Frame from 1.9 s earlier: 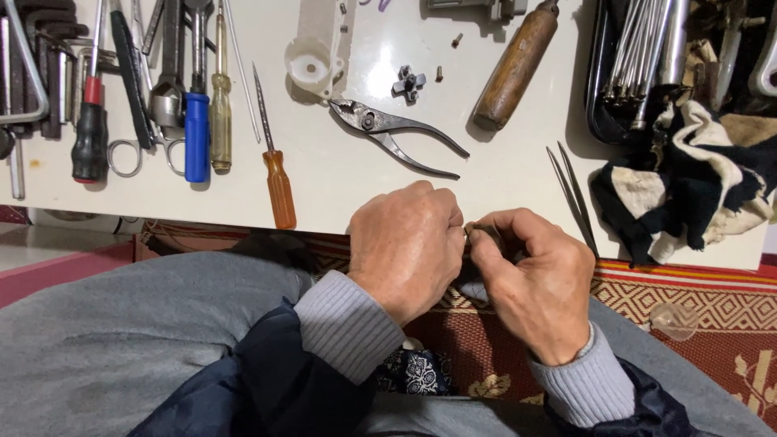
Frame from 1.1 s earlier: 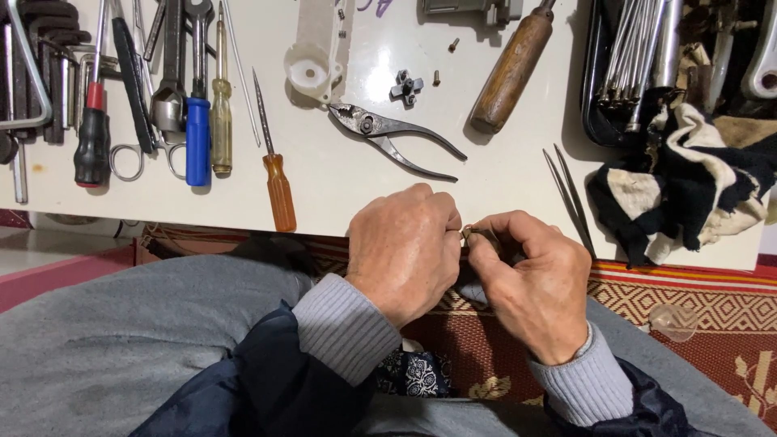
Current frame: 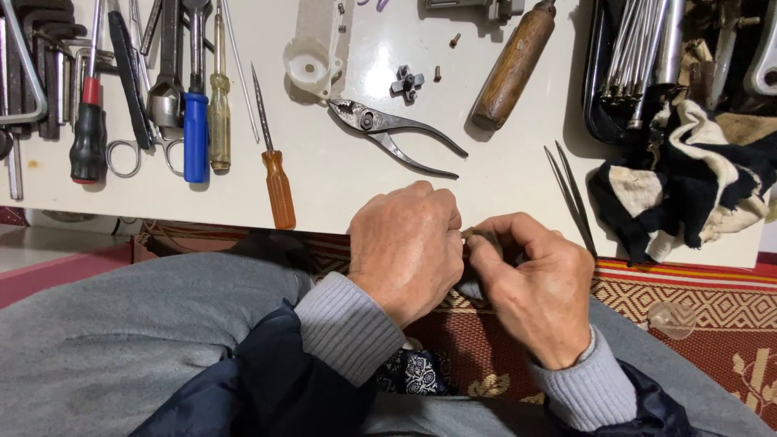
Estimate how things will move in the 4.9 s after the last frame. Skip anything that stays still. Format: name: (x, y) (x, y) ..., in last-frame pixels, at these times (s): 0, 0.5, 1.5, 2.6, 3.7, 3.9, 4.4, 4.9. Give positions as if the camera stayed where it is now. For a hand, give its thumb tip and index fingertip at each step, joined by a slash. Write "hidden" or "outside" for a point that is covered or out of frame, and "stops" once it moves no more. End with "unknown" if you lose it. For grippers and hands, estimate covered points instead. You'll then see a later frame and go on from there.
brown sandpaper strip: (486, 242) (488, 242) (489, 244) (488, 244) (490, 239) (491, 239) (493, 240) (555, 247)
tiny metal contact piece: (465, 238) (465, 236) (466, 236) (466, 237) (467, 236) (466, 236) (467, 236) (481, 232)
left hand: (454, 228)/(451, 233) (457, 229)/(451, 231) (456, 230)/(451, 232) (456, 228)/(451, 234) (455, 230)/(450, 234) (454, 228)/(450, 235) (455, 228)/(452, 235) (476, 227)/(470, 227)
right hand: (476, 236)/(475, 237) (475, 238)/(475, 236) (477, 239)/(472, 236) (476, 244)/(473, 240) (483, 236)/(478, 233) (482, 235)/(478, 234) (483, 239)/(480, 235) (550, 213)/(555, 211)

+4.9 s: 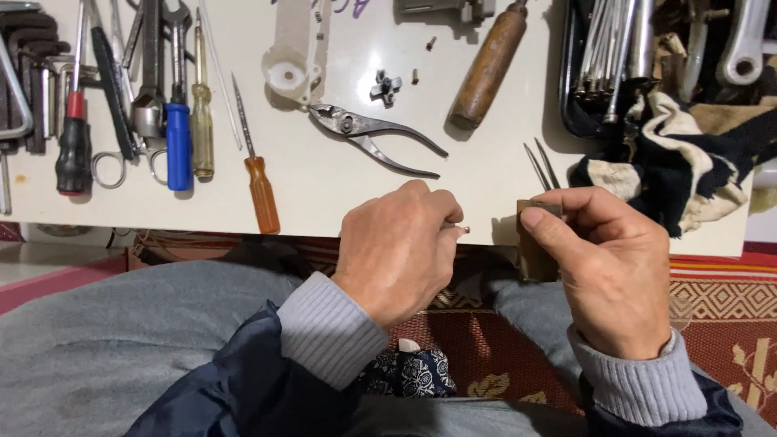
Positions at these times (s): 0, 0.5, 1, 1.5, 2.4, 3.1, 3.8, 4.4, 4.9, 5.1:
brown sandpaper strip: (535, 242) (534, 251) (544, 247) (541, 268) (543, 282) (510, 252) (493, 246) (478, 231) (469, 228) (470, 225)
tiny metal contact piece: (464, 229) hidden hidden hidden hidden (455, 222) (442, 219) stops
left hand: (458, 225)/(453, 225) (458, 217)/(453, 223) (437, 207)/(455, 211) (462, 187)/(454, 186) (445, 195)/(463, 184) (453, 211)/(451, 210) (440, 222)/(426, 221) (439, 216)/(421, 226) (433, 214)/(420, 224) (432, 214)/(420, 224)
right hand: (529, 209)/(534, 206) (526, 223)/(524, 222) (543, 223)/(541, 215) (539, 247)/(536, 239) (543, 261)/(545, 245) (512, 247)/(505, 230) (492, 249)/(490, 235) (473, 229)/(473, 224) (466, 223)/(467, 219) (469, 225)/(468, 219)

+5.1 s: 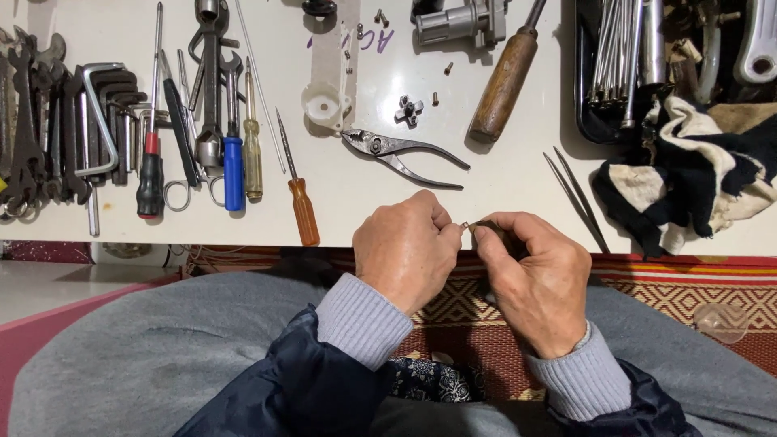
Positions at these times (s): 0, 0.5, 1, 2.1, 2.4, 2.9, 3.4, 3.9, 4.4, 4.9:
brown sandpaper strip: (486, 231) (484, 227) (480, 225) (471, 228) (470, 229) (471, 228) (473, 227) (480, 225) (478, 226) (491, 222)

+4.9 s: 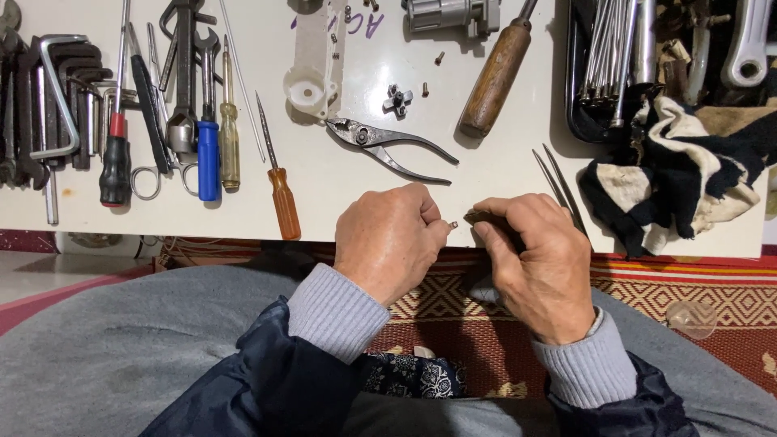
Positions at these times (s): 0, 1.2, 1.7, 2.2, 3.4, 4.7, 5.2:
brown sandpaper strip: (480, 218) (565, 199) stops
dark metal tweezers: (563, 195) (522, 263) (521, 267) (516, 265) (515, 267) (518, 263) (502, 255)
left hand: (433, 223)/(429, 229) (445, 222)/(444, 223) (449, 222)/(440, 230) (444, 221)/(440, 230) (449, 223)/(440, 231) (453, 233)/(444, 227) (460, 221)/(460, 218)
right hand: (476, 222)/(475, 210) (517, 267)/(517, 242) (516, 264)/(510, 248) (511, 263)/(506, 252) (505, 272)/(504, 258) (509, 271)/(506, 250) (491, 255)/(482, 241)

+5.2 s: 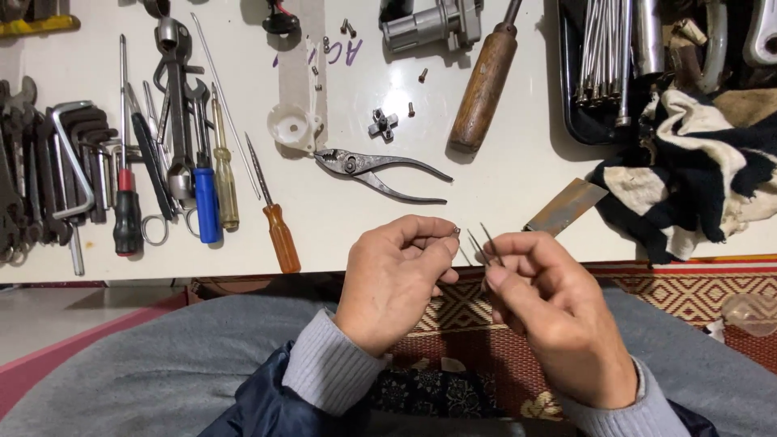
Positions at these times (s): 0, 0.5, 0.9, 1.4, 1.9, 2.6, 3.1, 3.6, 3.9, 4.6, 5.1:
dark metal tweezers: (503, 274) (492, 300) (490, 304) (484, 305) (487, 305) stops
right hand: (492, 274)/(483, 259) (470, 267)/(464, 267) (468, 266)/(452, 249) (466, 262)/(454, 249) (470, 256)/(453, 244) stops

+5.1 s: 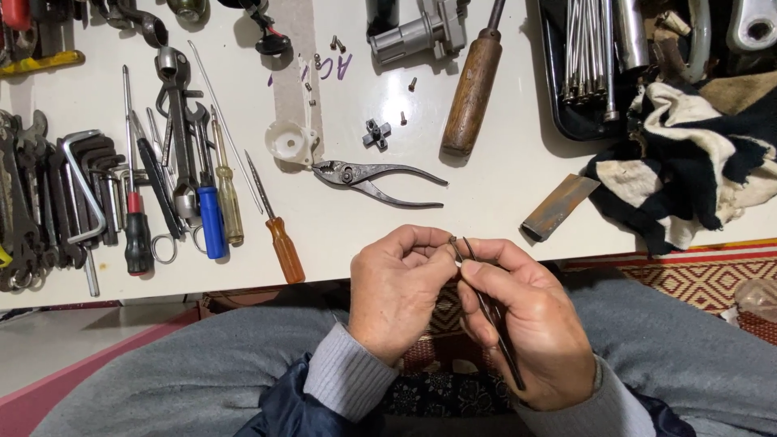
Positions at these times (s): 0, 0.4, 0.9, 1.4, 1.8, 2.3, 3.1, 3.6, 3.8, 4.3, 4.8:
dark metal tweezers: (490, 311) (488, 311) (488, 309) (490, 306) (495, 305) (493, 301) (493, 303) (475, 280) (476, 274) (472, 267) (470, 263)
tiny metal contact piece: (453, 240) (452, 238) (451, 237) (450, 236) (451, 233) (450, 229) (452, 230) (436, 239) stops
left hand: (452, 251)/(453, 248) (451, 246)/(451, 245) (451, 247)/(451, 246) (452, 246)/(451, 243) (454, 241)/(453, 237) (455, 235)/(452, 236) (453, 236)/(456, 233) (428, 240)/(429, 234) (428, 237)/(431, 233) (427, 232)/(426, 225) (427, 232)/(419, 233)
right hand: (466, 263)/(451, 252) (464, 261)/(455, 252) (465, 260)/(455, 248) (469, 256)/(457, 250) (471, 254)/(452, 244) (471, 253)/(449, 242) (473, 257)/(456, 247) (456, 272)/(458, 252) (460, 265)/(462, 246) (462, 262)/(460, 239) (461, 257)/(456, 241)

